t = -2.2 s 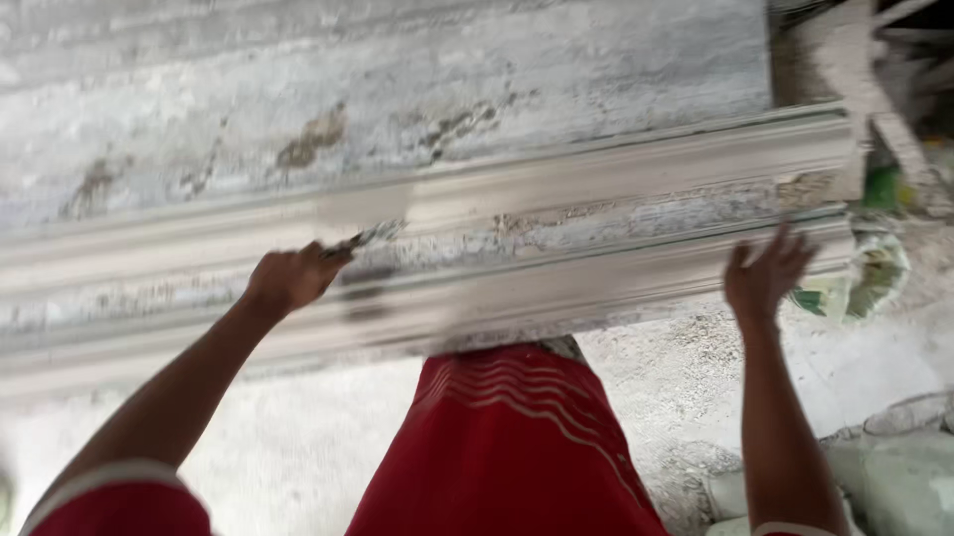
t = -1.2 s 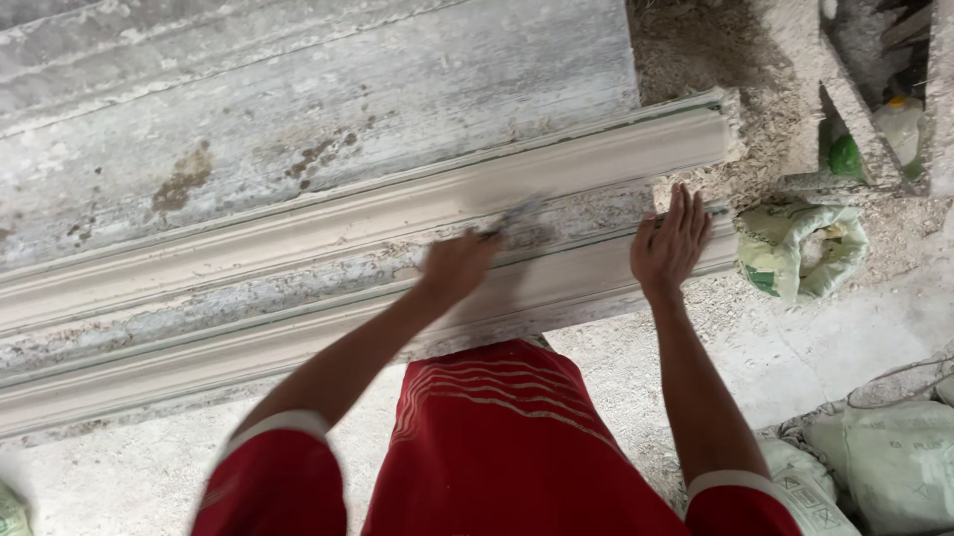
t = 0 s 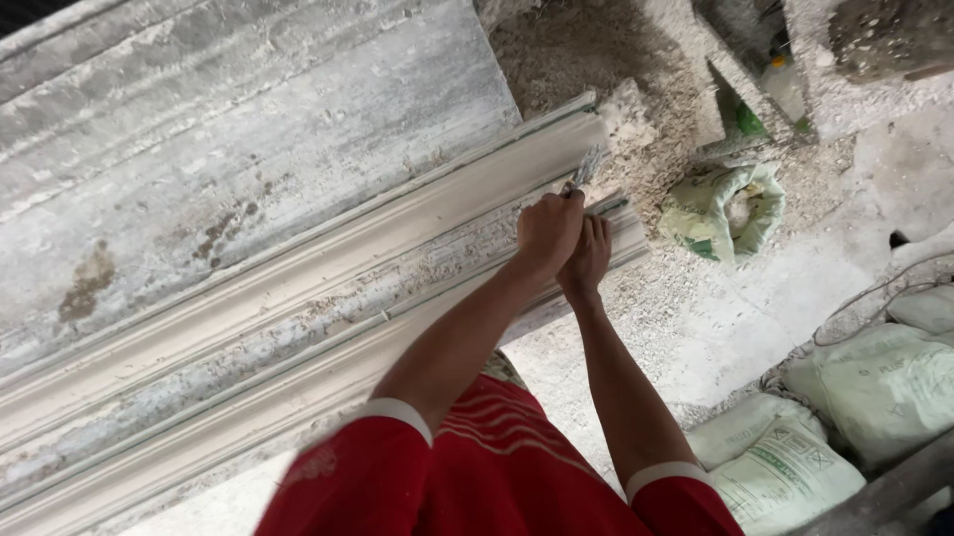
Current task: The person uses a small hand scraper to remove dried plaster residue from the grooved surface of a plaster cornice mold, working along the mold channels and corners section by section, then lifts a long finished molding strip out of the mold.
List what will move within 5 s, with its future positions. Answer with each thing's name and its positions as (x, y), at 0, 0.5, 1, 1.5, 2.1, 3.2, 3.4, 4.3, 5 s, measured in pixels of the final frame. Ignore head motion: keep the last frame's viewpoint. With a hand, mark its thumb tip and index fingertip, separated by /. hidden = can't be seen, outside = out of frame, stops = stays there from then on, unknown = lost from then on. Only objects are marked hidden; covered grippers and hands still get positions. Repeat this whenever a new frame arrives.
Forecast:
small metal hand scraper: (580, 174) (349, 309) outside outside outside outside outside stops
long white plaster molding strip: (306, 283) (306, 283) (306, 283) (306, 283) (306, 283) (306, 283) (41, 391) (38, 373) (104, 357)
left hand: (594, 209)/(585, 205) (354, 347)/(341, 318) (219, 533)/(201, 535) outside outside outside outside outside outside
right hand: (549, 222)/(569, 208) (568, 204)/(563, 197) (222, 421)/(230, 408) outside outside outside outside outside (53, 369)/(59, 362)

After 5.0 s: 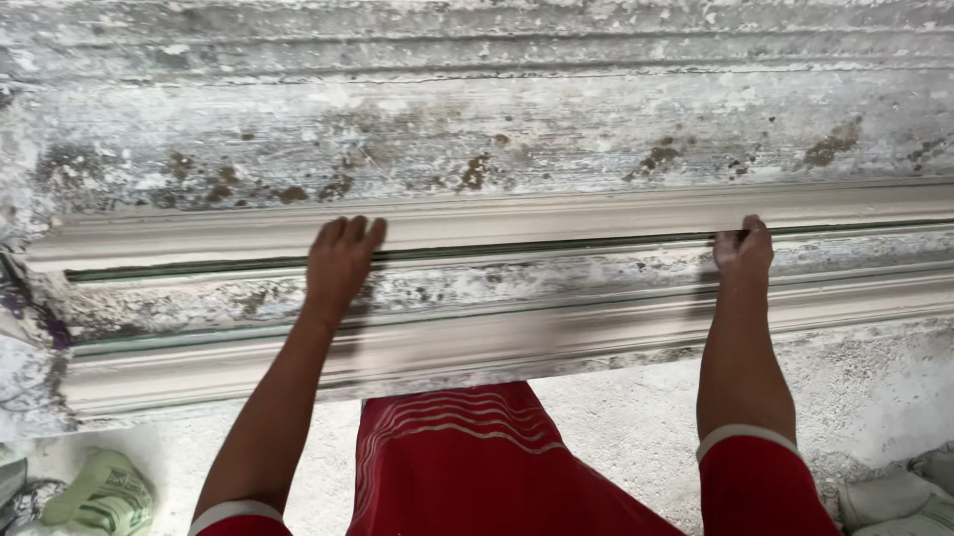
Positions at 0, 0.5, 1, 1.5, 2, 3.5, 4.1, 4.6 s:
long white plaster molding strip: (522, 222) (523, 239) (510, 217) (529, 210) (529, 210) (529, 210) (529, 253) (538, 244)
long white plaster molding strip: (522, 332) (522, 332) (522, 332) (495, 325) (493, 324) (568, 215) (541, 230) (544, 226)
left hand: (365, 236)/(381, 218) (355, 239)/(356, 226) (357, 217)/(337, 185) (87, 369)/(33, 365) (49, 378)/(41, 359) (354, 265)/(374, 251) (373, 219)/(379, 197) (317, 222)/(330, 255)
right hand: (750, 205)/(741, 202) (746, 196)/(759, 207) (690, 189)/(730, 184) (527, 331)/(564, 314) (547, 313)/(544, 317) (817, 218)/(844, 226) (776, 190)/(789, 188) (823, 188)/(819, 206)

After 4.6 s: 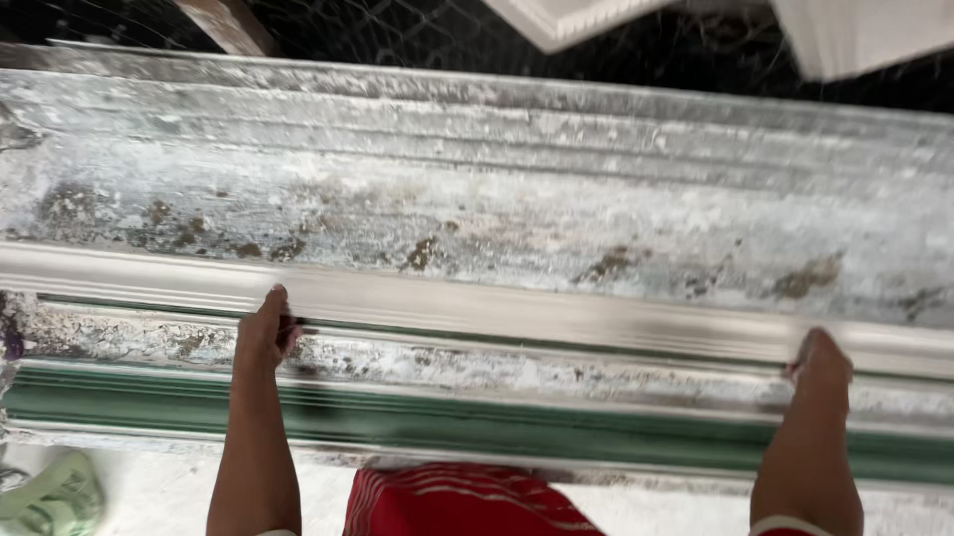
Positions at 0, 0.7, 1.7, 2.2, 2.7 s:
long white plaster molding strip: (522, 323) (437, 380) (335, 268) (775, 180) (721, 494)
long white plaster molding strip: (522, 308) (422, 413) outside (804, 379) outside
left hand: (279, 278)/(287, 311) (215, 387)/(231, 418) unknown
right hand: (817, 318)/(815, 336) (802, 404)/(796, 413) outside/(509, 532) outside outside

